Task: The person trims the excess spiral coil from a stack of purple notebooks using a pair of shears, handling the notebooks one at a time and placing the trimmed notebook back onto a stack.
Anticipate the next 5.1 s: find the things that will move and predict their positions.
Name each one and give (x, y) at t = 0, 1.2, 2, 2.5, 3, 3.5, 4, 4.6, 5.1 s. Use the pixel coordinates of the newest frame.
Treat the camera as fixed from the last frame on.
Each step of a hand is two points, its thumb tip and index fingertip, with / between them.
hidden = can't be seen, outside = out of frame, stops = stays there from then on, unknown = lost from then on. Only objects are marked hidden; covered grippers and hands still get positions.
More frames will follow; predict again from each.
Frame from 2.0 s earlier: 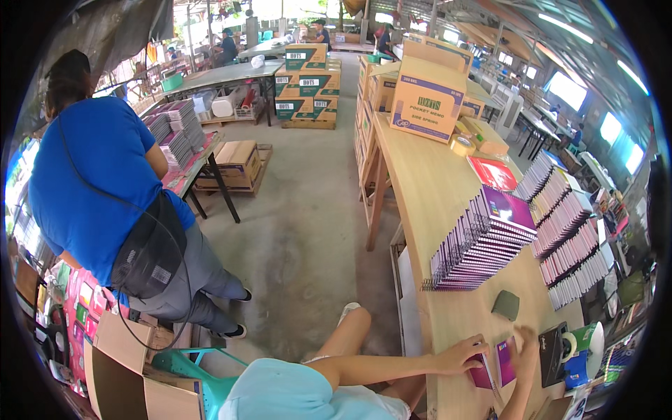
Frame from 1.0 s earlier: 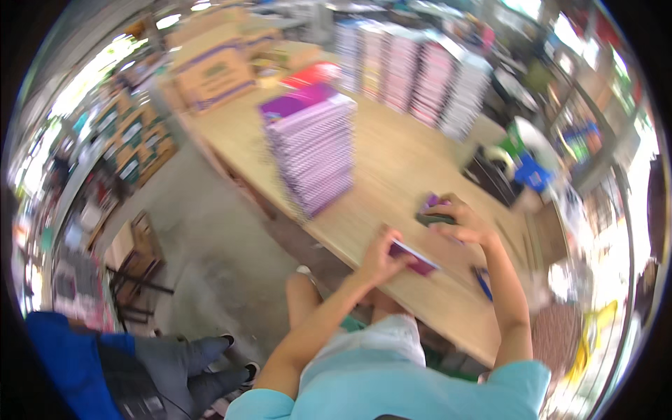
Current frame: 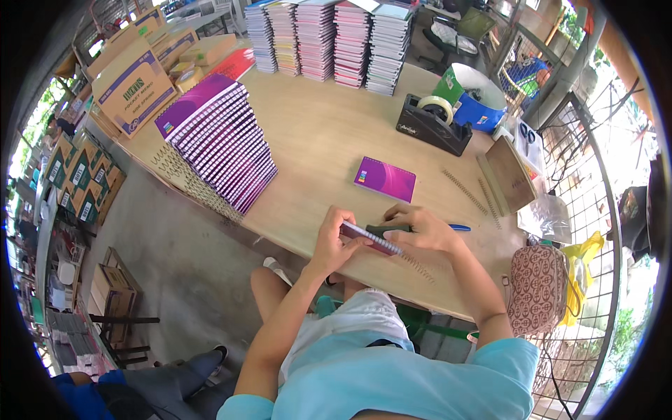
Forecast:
purple pocket notebook: (371, 238) (371, 244) (371, 248) (368, 252) (200, 117) (204, 113) (197, 103) stops
purple pocket notebook: (384, 178) (384, 178) (384, 178) (384, 178) (384, 178) (384, 178) (389, 173) (362, 221) (366, 230)
dark green rubber block: (390, 229) (384, 198) (380, 202) (380, 202) (380, 202) (380, 202) (387, 197) (423, 173) (423, 173)
blue-handled shears: (457, 228) (457, 228) (384, 216) (356, 225) (470, 186) (450, 238) (464, 237) stops
gold spiral coil: (465, 191) (465, 191) (465, 191) (465, 191) (465, 191) (465, 191) (465, 191) (457, 188) (413, 222)
left hand: (372, 239)/(351, 221) (344, 226)/(334, 203) (348, 230)/(324, 186) (346, 232)/(319, 191) (133, 74)/(137, 49) (244, 64)/(259, 49) (373, 173)/(365, 169) (330, 219)/(336, 195) (354, 224)/(346, 215)
right hand: (391, 238)/(387, 227) (380, 208)/(376, 195) (397, 227)/(381, 200) (389, 221)/(364, 205) (472, 188)/(479, 163) (453, 245)/(460, 222) (380, 219)/(394, 174) (451, 190)/(457, 177) (408, 222)/(403, 216)

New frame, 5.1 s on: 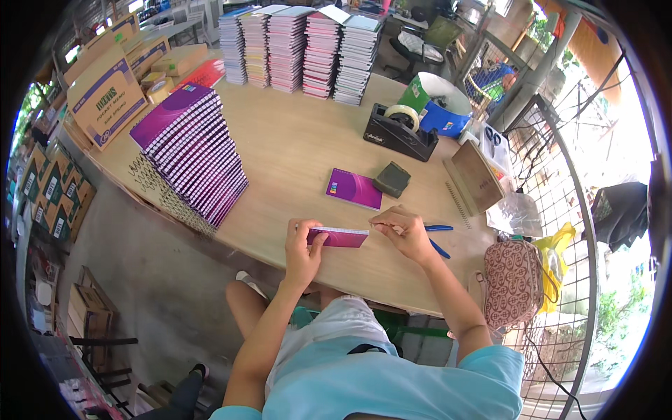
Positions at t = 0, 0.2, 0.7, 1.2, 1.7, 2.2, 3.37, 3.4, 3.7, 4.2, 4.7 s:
purple pocket notebook: (338, 237) (338, 238) (338, 237) (339, 237) (340, 237) (343, 239) (345, 246) (345, 245) (346, 248) (348, 250) (352, 249)
dark green rubber block: (392, 180) (392, 180) (392, 180) (392, 180) (392, 180) (392, 180) (376, 231) (373, 226) (384, 230) (380, 237) (378, 234)
gold spiral coil: (384, 227) (381, 232) (382, 234) (383, 228) (378, 233) (393, 243) (397, 267) (394, 265) (392, 266) (390, 273) (375, 255)
left hand: (327, 232)/(318, 224) (326, 232)/(316, 226) (326, 231)/(316, 225) (328, 231)/(318, 226) (328, 232)/(318, 226) (332, 233)/(321, 226) (351, 247)/(325, 227) (350, 247)/(325, 227) (351, 249)/(326, 228) (354, 252)/(328, 230) (355, 255)/(331, 232)
right hand: (379, 228)/(374, 222) (376, 233)/(371, 228) (378, 237)/(374, 228) (376, 236)/(374, 228) (372, 238)/(369, 223) (376, 210)/(378, 185) (386, 232)/(372, 229) (383, 230)/(371, 226) (385, 226)/(376, 224) (379, 238)/(374, 235) (372, 237)/(364, 232)

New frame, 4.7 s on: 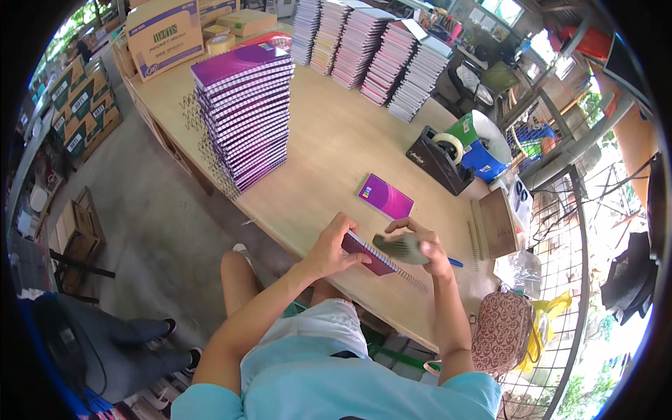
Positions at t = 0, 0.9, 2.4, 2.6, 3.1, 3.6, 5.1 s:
purple pocket notebook: (370, 255) (363, 255) (350, 253) (346, 247) (262, 12) (248, 58) (248, 58)
purple pocket notebook: (385, 198) (385, 198) (385, 198) (385, 198) (385, 198) (385, 198) (366, 218)
dark green rubber block: (401, 248) (422, 209) (432, 217) stops
blue-handled shears: (455, 262) (455, 262) (361, 215) (360, 221) (448, 222) (443, 266) hidden
gold spiral coil: (394, 267) (378, 254) (367, 248) (359, 239) outside hidden hidden
left hand: (370, 262)/(355, 233) (343, 234)/(340, 203) (336, 229)/(322, 187) (332, 225)/(314, 182) (195, 7)/outside (290, 52)/(288, 30) (354, 208)/(360, 201)
right hand: (394, 249)/(385, 242) (413, 214)/(411, 208) (372, 216)/(356, 193) (372, 226)/(361, 198) (435, 230)/(444, 196) (435, 277)/(449, 253) (470, 216)/(489, 218)

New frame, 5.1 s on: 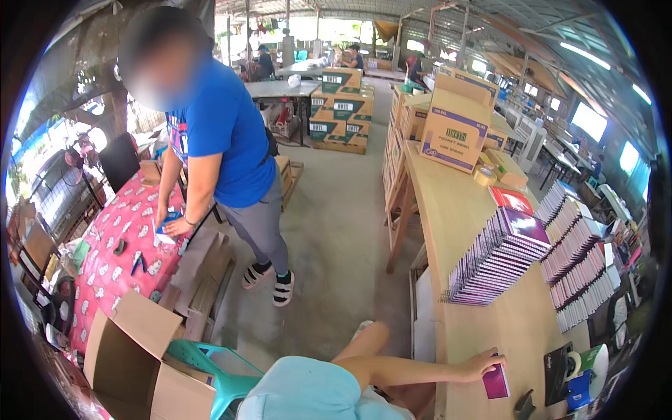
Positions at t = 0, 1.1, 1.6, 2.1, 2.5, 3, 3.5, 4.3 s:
purple pocket notebook: (495, 379) (495, 380) (492, 382) (507, 369) (512, 372) (513, 373) (506, 370) (507, 380)
gold spiral coil: hidden hidden hidden (509, 389) (506, 395) (508, 395) (506, 391) (506, 419)
left hand: (494, 368)/(503, 366) (492, 372)/(501, 371) (489, 375)/(498, 372) (486, 363)/(490, 360) (488, 363)/(493, 359) (489, 365)/(494, 361) (489, 367)/(495, 362) (496, 387)/(501, 369)
right hand: outside outside outside/(535, 409) (507, 392)/(510, 387) (503, 396)/(503, 392) (499, 396)/(504, 391) (500, 391)/(507, 390) (515, 410)/(528, 403)

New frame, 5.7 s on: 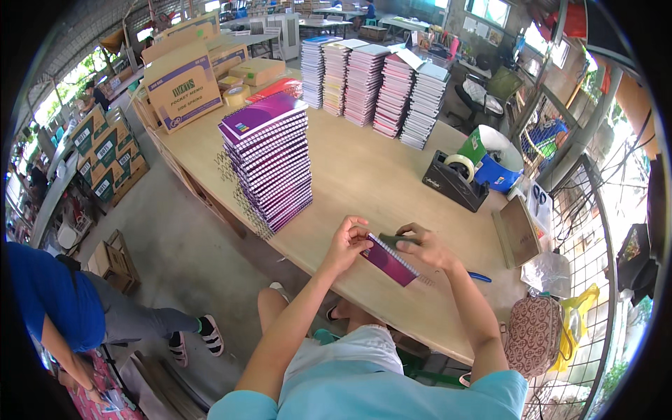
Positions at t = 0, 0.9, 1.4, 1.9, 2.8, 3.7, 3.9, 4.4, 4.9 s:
purple pocket notebook: (390, 261) (373, 256) (371, 273) (359, 269) (265, 109) (237, 114) (264, 118) (317, 110) (336, 117)
dark green rubber block: (399, 241) (427, 235) stops
blue-handled shears: (478, 277) (476, 276) (391, 228) (422, 267) (437, 284) stops
tall stack of purple spiral notebooks: (271, 165) (271, 165) (271, 165) (271, 165) (271, 165) (271, 165) (282, 158) (328, 152) (328, 160)
gold spiral coil: (403, 264) (385, 245) (387, 266) (370, 258) hidden hidden hidden hidden hidden
left hand: (372, 246)/(367, 224) (355, 240)/(341, 208) (357, 250)/(337, 207) (345, 253)/(324, 217) (212, 100)/(243, 96) (226, 171)/(245, 171) (258, 170)/(275, 168) (297, 161)/(312, 159) (256, 191)/(270, 189)
right hand: (398, 251)/(397, 236) (468, 285)/(479, 268) (397, 244)/(383, 225) (420, 273)/(422, 257) (295, 97)/(307, 96) (284, 180)/(309, 180) (304, 180)/(330, 182) (342, 179)/(365, 185) (422, 269)/(432, 248)

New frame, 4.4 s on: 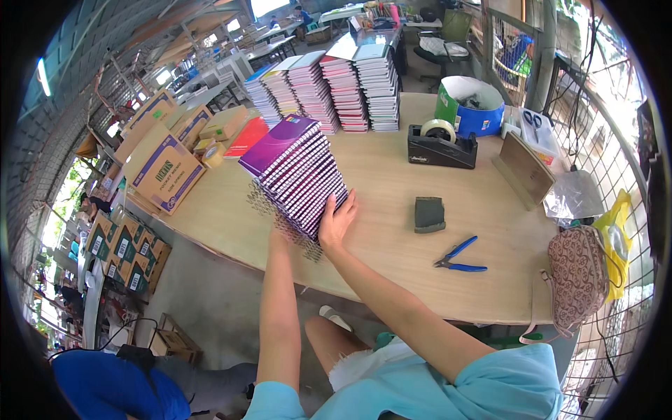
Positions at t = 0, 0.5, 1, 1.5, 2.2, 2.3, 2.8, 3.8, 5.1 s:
blue-handled shears: (458, 258) (458, 258) (374, 254) (345, 248) (337, 247) (340, 249) (341, 246) stops
left hand: (287, 194)/(300, 186) (261, 236)/(275, 228) (326, 257)/(306, 246) (323, 254)/(312, 248) (320, 254)/(310, 248) (319, 255)/(310, 248) (317, 255)/(308, 247) (315, 250)/(311, 246) (312, 251)/(307, 243)
right hand: (330, 195)/(356, 189) (437, 251)/(440, 226) (381, 269)/(386, 250) (345, 258)/(354, 240) (340, 258)/(349, 242) (341, 258)/(349, 241) (339, 254)/(348, 237) (337, 253)/(347, 236) (334, 251)/(345, 234)

